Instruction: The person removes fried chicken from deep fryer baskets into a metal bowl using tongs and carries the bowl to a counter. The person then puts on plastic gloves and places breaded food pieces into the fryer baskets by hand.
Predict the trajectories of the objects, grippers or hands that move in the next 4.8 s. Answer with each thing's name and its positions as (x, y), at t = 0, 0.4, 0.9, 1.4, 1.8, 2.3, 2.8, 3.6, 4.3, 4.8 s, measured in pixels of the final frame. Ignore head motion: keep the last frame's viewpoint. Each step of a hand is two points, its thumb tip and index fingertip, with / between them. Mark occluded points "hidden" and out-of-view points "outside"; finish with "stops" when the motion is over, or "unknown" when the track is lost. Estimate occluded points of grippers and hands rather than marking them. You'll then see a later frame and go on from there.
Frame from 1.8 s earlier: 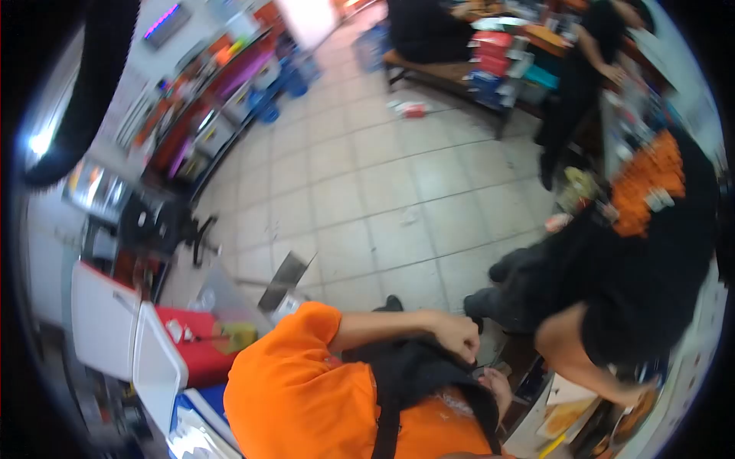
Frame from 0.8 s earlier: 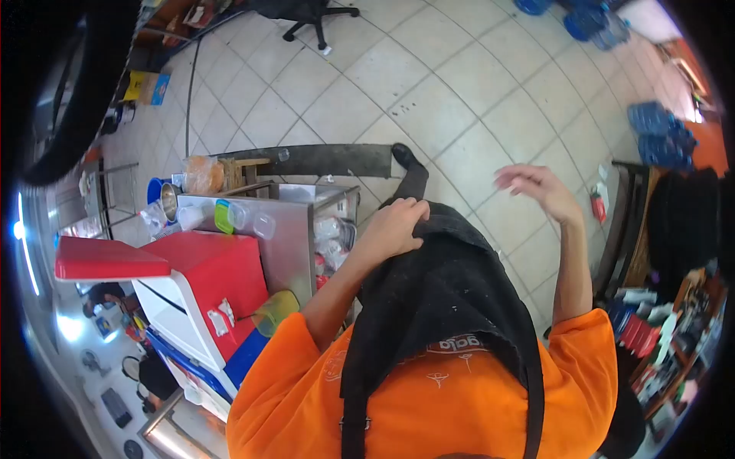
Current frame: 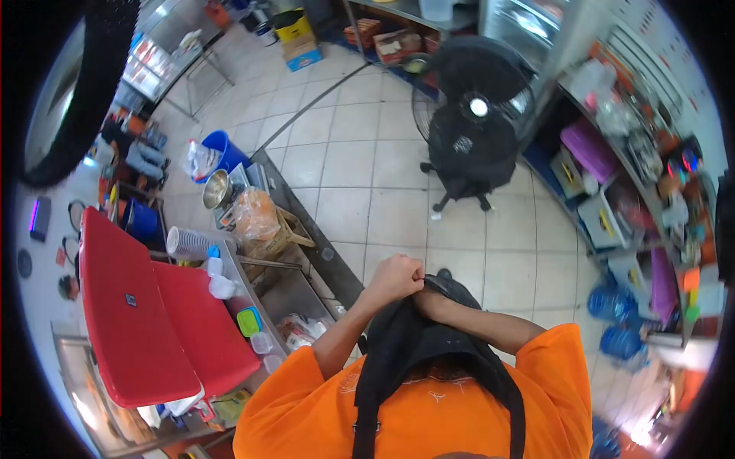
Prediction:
clear plastic glove: hidden hidden hidden (244, 51) (210, 53) (214, 45) (205, 41) (207, 26) (218, 14) (212, 10)
left hand: (419, 283)/(418, 279) (370, 188)/(368, 188) (282, 112)/(282, 114) (240, 52)/(241, 55) (203, 53)/(200, 57) (205, 49)/(206, 51) (198, 44)/(198, 47) (205, 26)/(205, 27) (219, 13)/(217, 14) (213, 12)/(211, 13)
right hand: (407, 307)/(404, 304) (379, 225)/(374, 228) (299, 131)/(299, 132) (242, 46)/(241, 43) (210, 50)/(210, 55) (219, 36)/(220, 37) (207, 32)/(207, 31) (208, 23)/(209, 24) (218, 12)/(219, 13) (212, 7)/(212, 7)

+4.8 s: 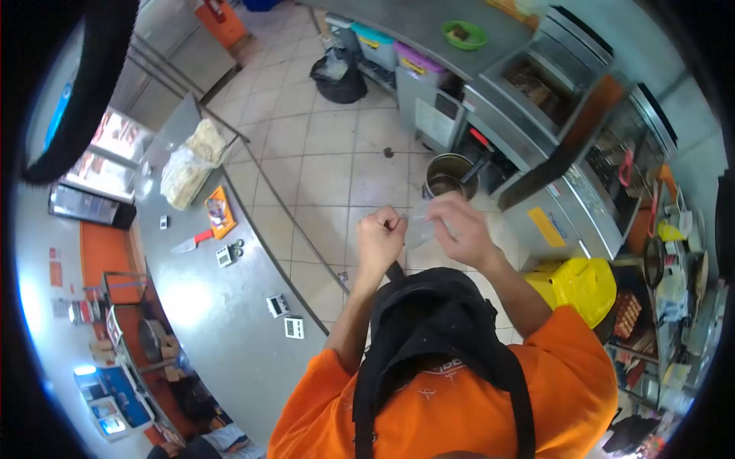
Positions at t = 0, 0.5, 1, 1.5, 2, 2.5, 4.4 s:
clear plastic glove: (418, 229) (375, 234) (456, 130) (504, 140) (473, 137) (311, 97) (196, 67)
left hand: (400, 217)/(390, 231) (399, 185)/(390, 185) (463, 158)/(459, 142) (492, 165)/(493, 164) (472, 158)/(470, 151) (278, 101)/(271, 107) (207, 66)/(204, 65)
right hand: (436, 220)/(431, 210) (394, 245)/(405, 237) (465, 132)/(446, 130) (539, 143)/(509, 123) (497, 117)/(462, 116) (331, 77)/(302, 94) (198, 58)/(191, 70)

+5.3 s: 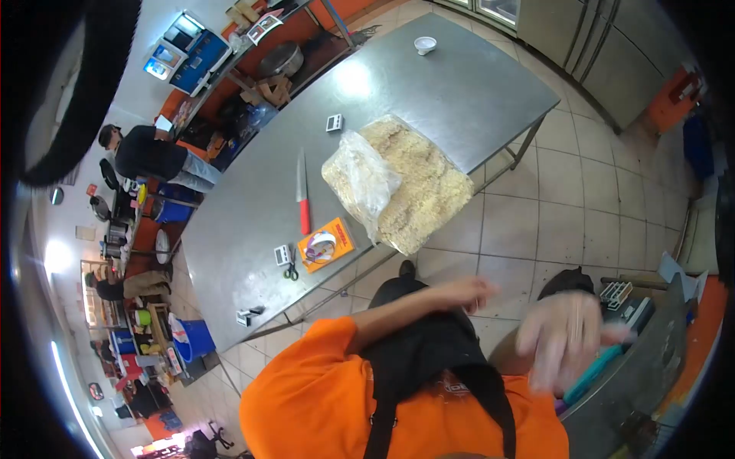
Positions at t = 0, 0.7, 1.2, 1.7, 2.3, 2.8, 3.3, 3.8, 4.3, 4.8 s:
plastic-lined tray of breadcrumbs: (396, 184) (396, 182) (400, 184) (377, 167) (256, 68) (294, 112) (325, 202) (375, 294) (378, 353) (388, 362)
left hand: (491, 291)/(490, 295) (347, 132)/(357, 146) (364, 140)/(374, 153) (378, 140)/(382, 155) (332, 29)/(331, 47) (381, 78)/(383, 100) (399, 123)/(402, 146) (468, 199)/(462, 225) (483, 248)/(471, 269) (482, 245)/(477, 265)
right hand: (623, 322)/(591, 349) (465, 216)/(447, 207) (458, 216)/(451, 207) (387, 217)/(403, 223) (182, 92)/(205, 110) (209, 133)/(233, 151) (245, 271)/(278, 296) (279, 393)/(313, 392) (273, 397)/(284, 409) (282, 402)/(288, 413)

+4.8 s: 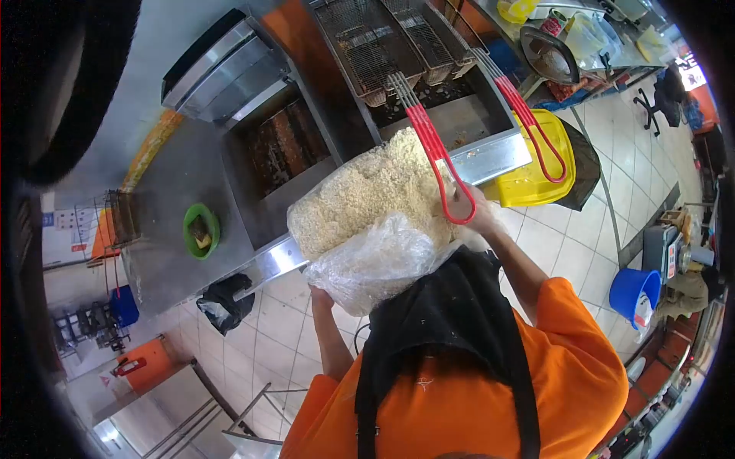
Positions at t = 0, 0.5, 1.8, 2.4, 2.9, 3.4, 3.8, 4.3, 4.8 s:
flat breaded fillet: hidden (405, 155) (409, 144) (402, 150) (413, 153) (426, 146) (454, 41) (435, 49) (433, 46)
right hand: (443, 204)/(451, 191) (440, 204)/(451, 196) (412, 135)/(409, 119) (419, 152)/(402, 135) (418, 151)/(410, 147) (444, 146)/(442, 137) (454, 38)/(465, 19) (438, 48)/(424, 39) (494, 57)/(481, 62)

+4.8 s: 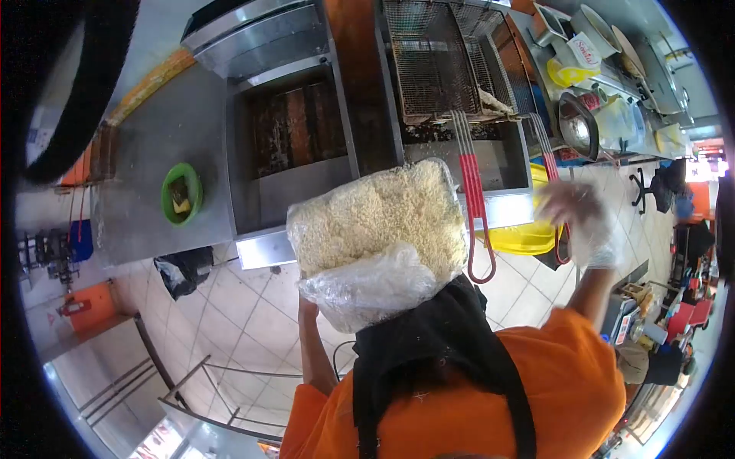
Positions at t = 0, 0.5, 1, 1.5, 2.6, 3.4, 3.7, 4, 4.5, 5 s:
flat breaded fillet: hidden hidden hidden (362, 212) (366, 210) (423, 184) (420, 191) (421, 197) (442, 186) (531, 163)
right hand: (558, 197)/(543, 193) (393, 203)/(406, 198) (423, 188)/(416, 185) (398, 192)/(408, 183) (382, 224)/(382, 205) (434, 184)/(438, 164) (420, 195)/(426, 163) (438, 193)/(427, 174) (463, 199)/(460, 184) (545, 158)/(542, 139)

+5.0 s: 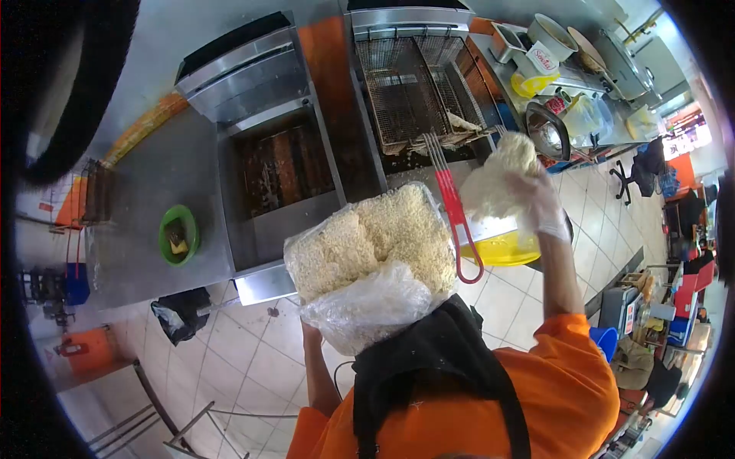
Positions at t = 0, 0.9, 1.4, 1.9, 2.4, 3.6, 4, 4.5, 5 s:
plastic-lined tray of breadcrumbs: (371, 266) (367, 271) (369, 269) (370, 269) (373, 269) (375, 263) (372, 264) (370, 251) (373, 258)
flat breaded fillet: (501, 179) (462, 113) stops
left hand: (320, 308)/(317, 298) (320, 313)/(318, 305) (322, 306)/(319, 295) (318, 302)/(316, 289) (318, 304)/(312, 289) (312, 303)/(324, 294) (310, 313)/(322, 300) (326, 314)/(332, 294) (340, 317)/(332, 305)
right hand: (513, 172)/(508, 154) (502, 98)/(489, 98) (359, 236)/(355, 224) (357, 251)/(350, 246) (433, 215)/(439, 219) (423, 276)/(430, 263) (454, 260)/(450, 251) (442, 215)/(438, 210) (426, 245)/(422, 232)

